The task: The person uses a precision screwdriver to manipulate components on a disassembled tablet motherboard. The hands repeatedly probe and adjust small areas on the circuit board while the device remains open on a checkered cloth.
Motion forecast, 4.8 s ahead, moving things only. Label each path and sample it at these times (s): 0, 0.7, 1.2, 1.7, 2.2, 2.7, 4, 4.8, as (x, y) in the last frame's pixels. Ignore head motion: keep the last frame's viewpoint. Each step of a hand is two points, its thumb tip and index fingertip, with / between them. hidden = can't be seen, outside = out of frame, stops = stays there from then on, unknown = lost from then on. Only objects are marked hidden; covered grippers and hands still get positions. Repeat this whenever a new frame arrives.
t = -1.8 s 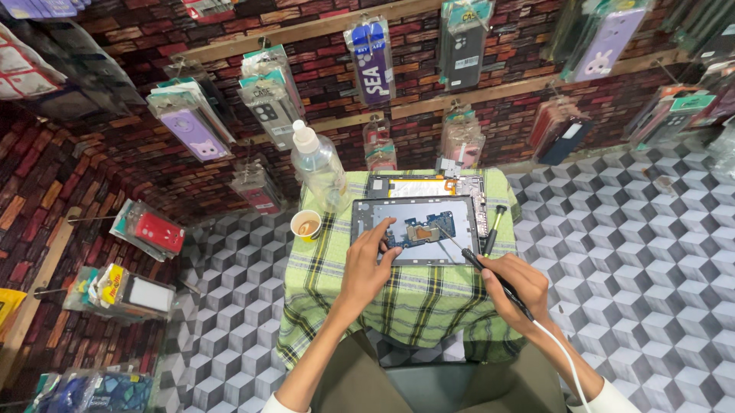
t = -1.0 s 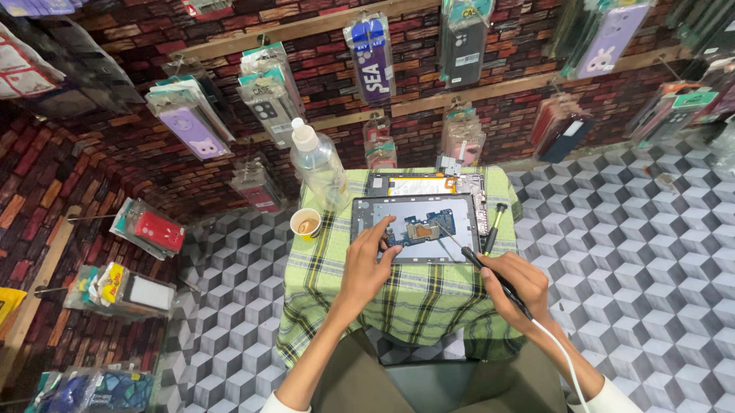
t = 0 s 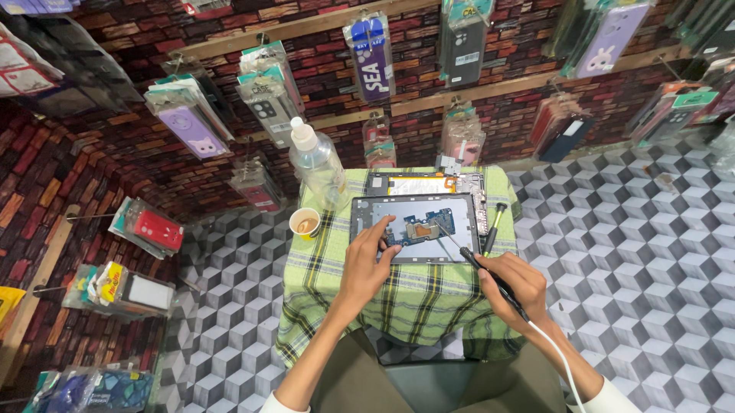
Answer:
black soldering iron with white cord: (482, 271) (483, 270) (483, 270) (483, 269) (483, 269) (482, 269) (467, 287) (468, 287)
right hand: (484, 270)/(481, 256) (483, 271)/(479, 255) (482, 270)/(479, 255) (482, 269)/(479, 254) (483, 270)/(479, 254) (483, 269)/(480, 255) (470, 284)/(467, 273) (470, 284)/(466, 275)

